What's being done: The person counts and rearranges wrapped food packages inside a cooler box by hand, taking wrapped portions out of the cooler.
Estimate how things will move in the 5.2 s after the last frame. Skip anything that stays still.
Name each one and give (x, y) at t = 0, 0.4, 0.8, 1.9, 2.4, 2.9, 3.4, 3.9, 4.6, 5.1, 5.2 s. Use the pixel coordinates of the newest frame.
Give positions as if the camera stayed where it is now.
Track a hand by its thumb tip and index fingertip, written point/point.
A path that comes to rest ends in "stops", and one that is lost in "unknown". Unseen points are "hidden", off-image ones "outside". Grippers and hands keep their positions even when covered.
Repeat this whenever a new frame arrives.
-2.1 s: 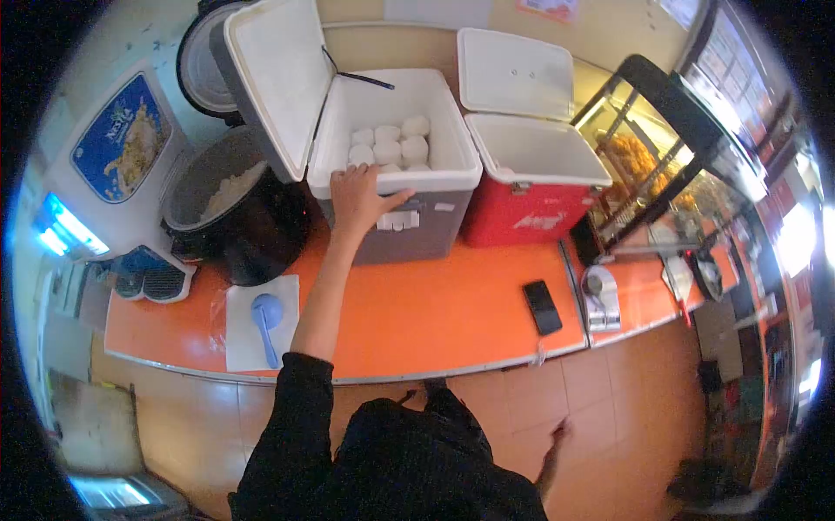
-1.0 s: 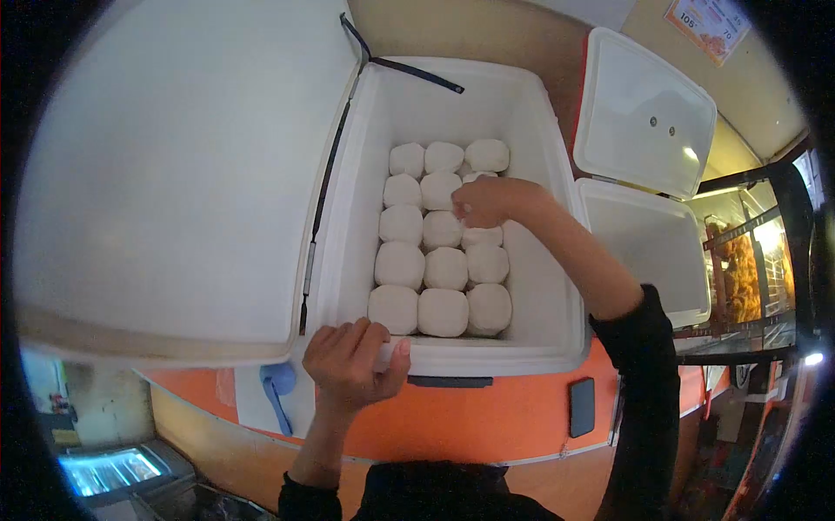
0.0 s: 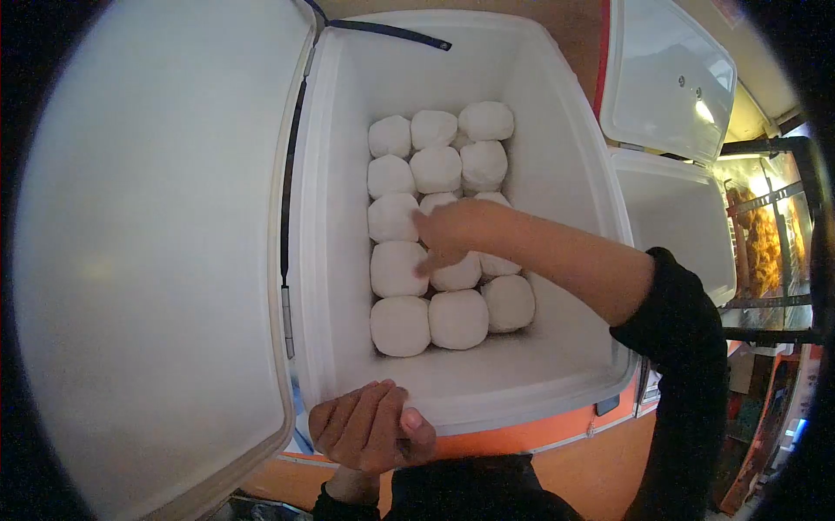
white wrapped rice ball: (398, 268) (398, 272) (421, 251) (398, 274) stops
white wrapped rice ball: (390, 177) (390, 177) (390, 177) (390, 177) (389, 181) (456, 259) (454, 267) stops
white wrapped rice ball: (436, 169) (436, 169) (436, 169) (436, 169) (436, 169) (436, 169) (436, 171) (504, 251) (508, 258) stops
white wrapped rice ball: (483, 165) (483, 165) (483, 165) (483, 165) (483, 165) (483, 165) (483, 165) (483, 165) (483, 165) (482, 168) (435, 215)
right hand: (417, 281)/(414, 223) (377, 290)/(368, 239) (428, 274)/(404, 225) (388, 272)/(368, 210) (381, 223)/(383, 190) (437, 274)/(432, 207) (446, 225)/(423, 187) (504, 271)/(466, 221) (502, 247)/(485, 226) (456, 197)/(456, 142) (430, 249)/(433, 182)

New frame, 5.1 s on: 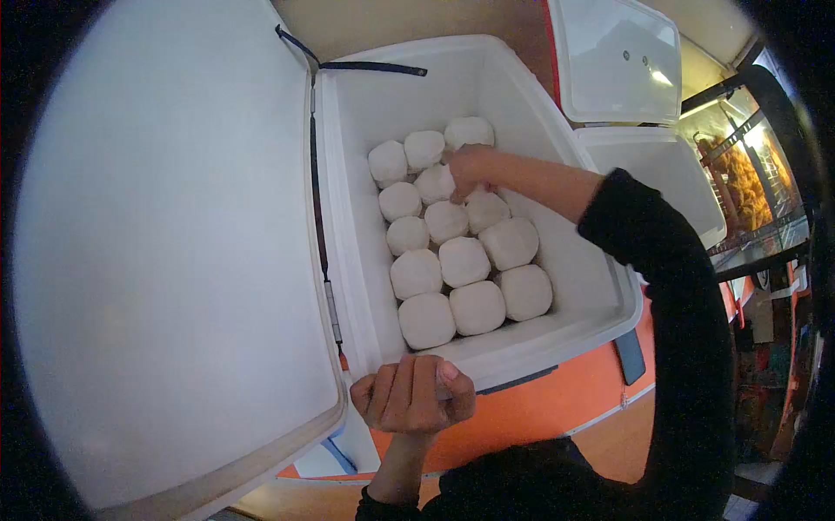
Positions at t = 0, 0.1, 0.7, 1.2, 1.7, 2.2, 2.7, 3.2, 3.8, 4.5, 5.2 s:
white wrapped rice ball: (472, 173) (440, 215) (436, 203) (429, 200) (400, 227) (466, 252) (481, 307) stops
white wrapped rice ball: (388, 162) (388, 162) (388, 162) (388, 162) (388, 162) (388, 162) (388, 162) (385, 158) (528, 290) stops
white wrapped rice ball: (424, 148) (424, 148) (424, 148) (424, 148) (424, 148) (424, 148) (424, 148) (424, 148) (424, 148) (416, 147) (412, 269)
left hand: (441, 362)/(433, 372) (441, 360)/(433, 370) (475, 350)/(450, 318) (483, 344)/(450, 317) (486, 343)/(454, 321) (481, 340)/(448, 318) (489, 343)/(457, 325) (487, 340)/(456, 319) (491, 339)/(459, 319) (490, 341)/(458, 317) (491, 340)/(459, 311)
right hand: (454, 203)/(445, 155) (441, 245)/(432, 190) (443, 256)/(411, 231) (431, 219)/(414, 202) (401, 255)/(399, 237) (454, 270)/(475, 255) (477, 304)/(478, 286) (388, 183)/(370, 146) (540, 313)/(512, 257) (414, 175)/(395, 140) (413, 288)/(398, 257)

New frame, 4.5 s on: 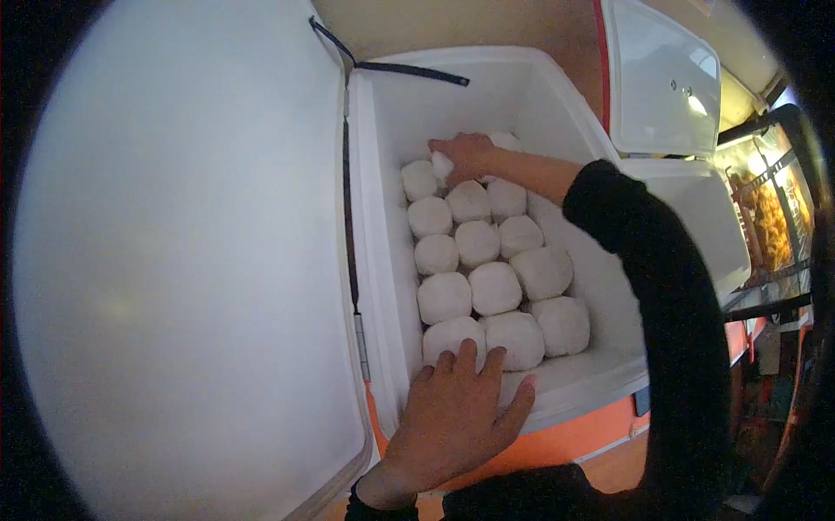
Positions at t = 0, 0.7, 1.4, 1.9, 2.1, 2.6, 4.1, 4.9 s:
white wrapped rice ball: (451, 162) (448, 298) (456, 292) stops
white wrapped rice ball: (429, 216) (429, 216) (434, 206) (504, 291) stops
white wrapped rice ball: (476, 242) (476, 242) (476, 242) (476, 242) (476, 242) (479, 232) (554, 263) (562, 281)
right hand: (447, 191)/(429, 150) (442, 317)/(427, 280) (437, 229)/(423, 184) (501, 301)/(477, 260) (489, 285)/(465, 261) (505, 248)/(470, 212) (579, 280)/(531, 238) (538, 268)/(547, 265)

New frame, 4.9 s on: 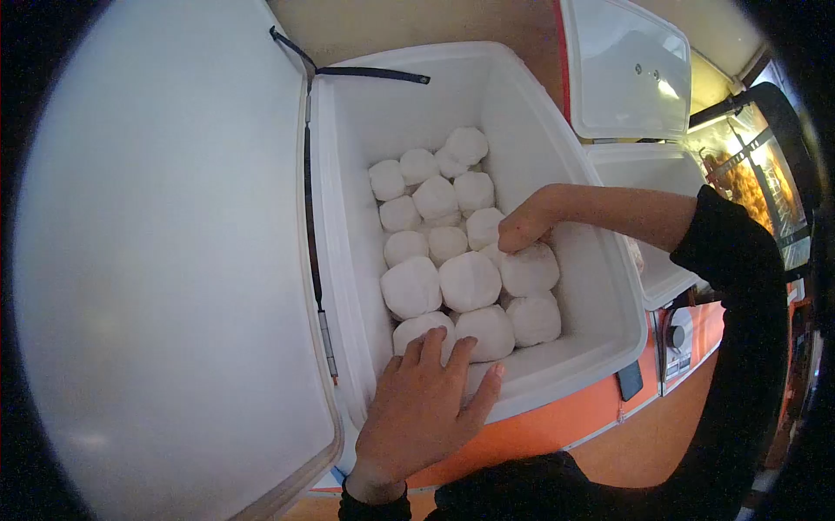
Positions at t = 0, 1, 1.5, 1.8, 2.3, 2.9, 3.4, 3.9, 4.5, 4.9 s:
white wrapped rice ball: (466, 146) (403, 253) (423, 347) (426, 347) (419, 360) (415, 292) (442, 328) (401, 297) (435, 348) (434, 348)
left hand: (495, 375)/(466, 344) (420, 333)/(420, 342) (379, 327)/(399, 346) (379, 324)/(399, 347) (373, 323)/(396, 337) (417, 308)/(364, 258) (439, 324)/(406, 290) (355, 318)/(371, 301) (454, 354)/(427, 326) (470, 347)/(434, 325)
right hand: (506, 259)/(515, 256) (417, 290)/(406, 223) (425, 367)/(405, 314) (435, 362)/(439, 321) (410, 390)/(424, 339) (403, 233)/(419, 253) (432, 276)/(453, 286) (409, 271)/(419, 246) (442, 321)/(445, 313) (383, 195)/(383, 160)

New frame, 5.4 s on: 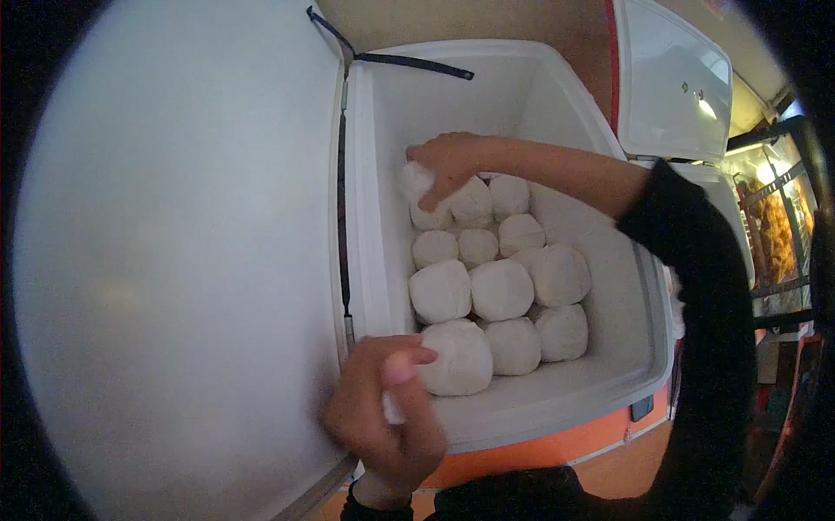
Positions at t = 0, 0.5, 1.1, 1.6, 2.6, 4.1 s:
white wrapped rice ball: (423, 184) (444, 299) stops
white wrapped rice ball: (457, 164) (457, 164) (449, 156) (572, 296) (587, 334) (587, 334)
left hand: (419, 360)/(425, 355) (432, 341)/(434, 359) (448, 327)/(437, 350) (450, 327)/(438, 351) (460, 330)/(443, 353) (541, 415)/(534, 369)
right hand: (432, 211)/(414, 165) (474, 309)/(426, 268) (436, 178)/(434, 139) (594, 325)/(545, 279) (556, 273)/(515, 249) (530, 269)/(503, 260)

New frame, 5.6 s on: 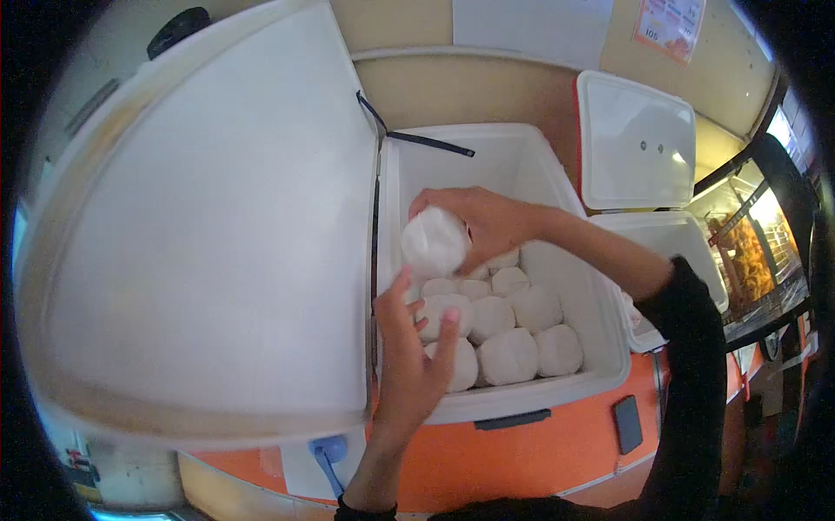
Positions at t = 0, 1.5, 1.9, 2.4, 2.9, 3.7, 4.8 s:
white wrapped rice ball: (434, 242) (582, 368) (572, 353) (500, 294) (495, 314) stops
white wrapped rice ball: hidden hidden hidden hidden (502, 249) (491, 247) (540, 299)
left hand: (451, 314)/(421, 274) (519, 339)/(545, 340) (550, 352)/(524, 318) (475, 309)/(458, 280) (476, 354)/(460, 336) (471, 353)/(462, 330) (468, 339)/(457, 318)
right hand: (460, 271)/(418, 217) (592, 382)/(574, 351) (567, 326)/(550, 311) (493, 302)/(488, 264) (485, 300)/(480, 294) (486, 269)/(471, 239) (468, 234)/(463, 207)

